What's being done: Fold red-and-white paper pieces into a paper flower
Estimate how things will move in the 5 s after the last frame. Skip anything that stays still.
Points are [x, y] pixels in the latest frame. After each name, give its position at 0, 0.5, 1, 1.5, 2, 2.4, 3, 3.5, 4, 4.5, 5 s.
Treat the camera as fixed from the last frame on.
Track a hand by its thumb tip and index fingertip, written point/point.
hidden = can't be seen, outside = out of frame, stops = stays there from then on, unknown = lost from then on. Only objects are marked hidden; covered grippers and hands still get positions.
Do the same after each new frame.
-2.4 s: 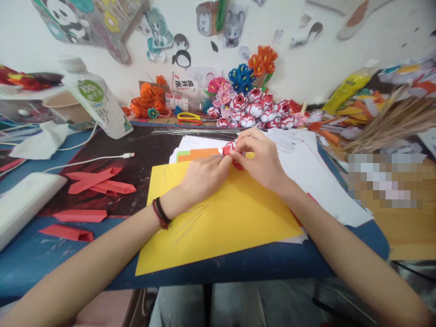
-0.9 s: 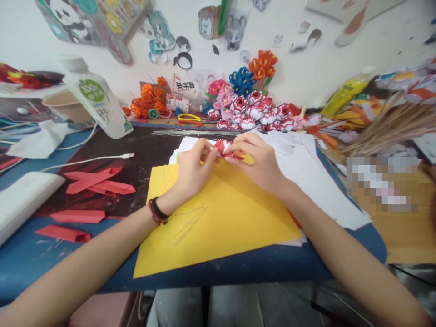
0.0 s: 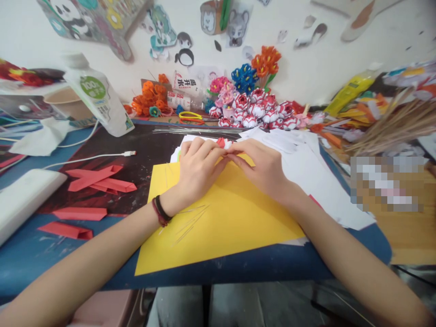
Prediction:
left hand: [227, 156]/[226, 154] [228, 154]/[222, 160] [228, 154]/[225, 156] [225, 155]/[227, 154] [226, 155]/[225, 156] [226, 156]/[225, 157] [226, 158]/[225, 161] [231, 160]/[228, 159] [227, 158]/[229, 156] [225, 158]/[225, 161] [225, 162]/[228, 164]
right hand: [234, 156]/[226, 153] [232, 156]/[228, 155] [233, 157]/[227, 158] [233, 157]/[226, 158] [233, 156]/[228, 159] [236, 160]/[231, 163] [236, 158]/[232, 163] [238, 157]/[237, 164] [240, 158]/[235, 163] [237, 162]/[236, 168] [240, 158]/[236, 169]

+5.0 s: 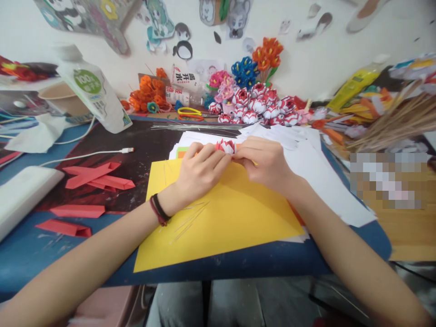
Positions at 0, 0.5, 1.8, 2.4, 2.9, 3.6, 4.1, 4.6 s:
left hand: [224, 159]/[227, 161] [226, 159]/[226, 165] [226, 155]/[224, 158] [228, 155]/[223, 155] [224, 153]/[221, 156] [224, 151]/[225, 146] [224, 157]/[221, 161] [225, 158]/[221, 161]
right hand: [240, 155]/[235, 166] [240, 156]/[237, 167] [235, 155]/[232, 162] [239, 152]/[234, 158] [233, 152]/[230, 157] [236, 151]/[236, 156] [232, 151]/[233, 155] [231, 150]/[230, 154]

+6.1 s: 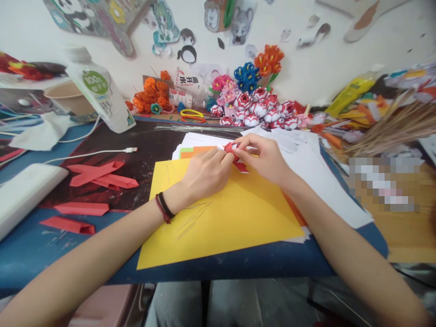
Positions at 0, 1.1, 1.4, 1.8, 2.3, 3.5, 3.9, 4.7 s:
red-and-white paper flower: [233, 153] [236, 152] [238, 151] [235, 152] [241, 149] [231, 142] [232, 143] [231, 146]
left hand: [229, 161]/[226, 166] [229, 160]/[227, 165] [227, 159]/[225, 165] [226, 153]/[226, 153] [234, 167]/[233, 167] [231, 155]/[226, 157] [232, 155]/[229, 152] [229, 153]/[230, 154]
right hand: [234, 150]/[240, 154] [237, 146]/[239, 153] [233, 151]/[232, 140] [230, 153]/[230, 142] [230, 150]/[231, 144] [235, 152]/[232, 153] [236, 152]/[234, 154] [235, 155]/[234, 158]

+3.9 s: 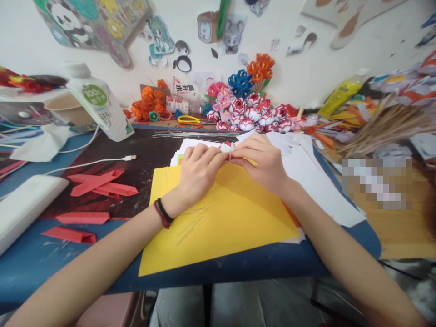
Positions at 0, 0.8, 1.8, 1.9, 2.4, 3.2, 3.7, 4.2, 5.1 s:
left hand: [227, 160]/[225, 157] [225, 159]/[226, 160] [224, 163]/[224, 163] [224, 163]/[225, 163] [224, 162]/[227, 163] [224, 164]/[224, 169] [223, 160]/[224, 159] [224, 161]/[225, 163] [226, 163]/[226, 164]
right hand: [232, 158]/[229, 159] [231, 161]/[229, 164] [234, 163]/[228, 165] [235, 163]/[228, 165] [233, 160]/[230, 164] [235, 163]/[236, 175] [237, 158]/[231, 163] [238, 159]/[232, 166] [238, 159]/[236, 168]

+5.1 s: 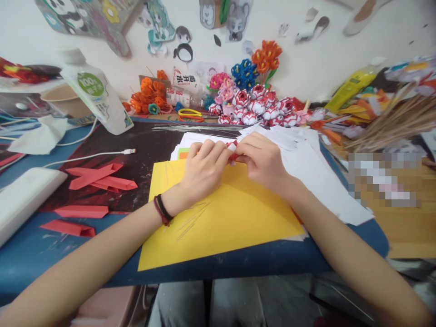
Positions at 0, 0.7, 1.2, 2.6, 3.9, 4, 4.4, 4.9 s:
left hand: [228, 158]/[228, 158] [226, 154]/[223, 156] [225, 156]/[224, 159] [228, 155]/[230, 150] [228, 161]/[221, 168] [228, 161]/[221, 169] [228, 162]/[222, 170] [229, 167]/[223, 174]
right hand: [241, 153]/[239, 163] [234, 156]/[235, 159] [237, 157]/[233, 165] [240, 153]/[242, 157] [232, 155]/[235, 158] [232, 155]/[235, 158] [233, 153]/[234, 159] [235, 148]/[239, 153]

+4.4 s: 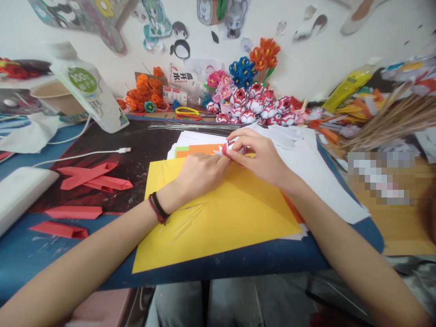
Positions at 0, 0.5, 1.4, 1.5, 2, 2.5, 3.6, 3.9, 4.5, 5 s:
left hand: [226, 161]/[220, 169] [226, 165]/[220, 172] [225, 165]/[222, 171] [225, 162]/[219, 169] [225, 153]/[220, 153] [232, 162]/[229, 161] [230, 156]/[228, 154] [231, 156]/[229, 153] [227, 156]/[229, 152] [223, 152]/[225, 152]
right hand: [230, 152]/[232, 157] [232, 147]/[236, 152] [229, 154]/[226, 147] [230, 151]/[228, 145] [232, 150]/[231, 137] [230, 146]/[234, 141] [232, 155]/[229, 155] stops

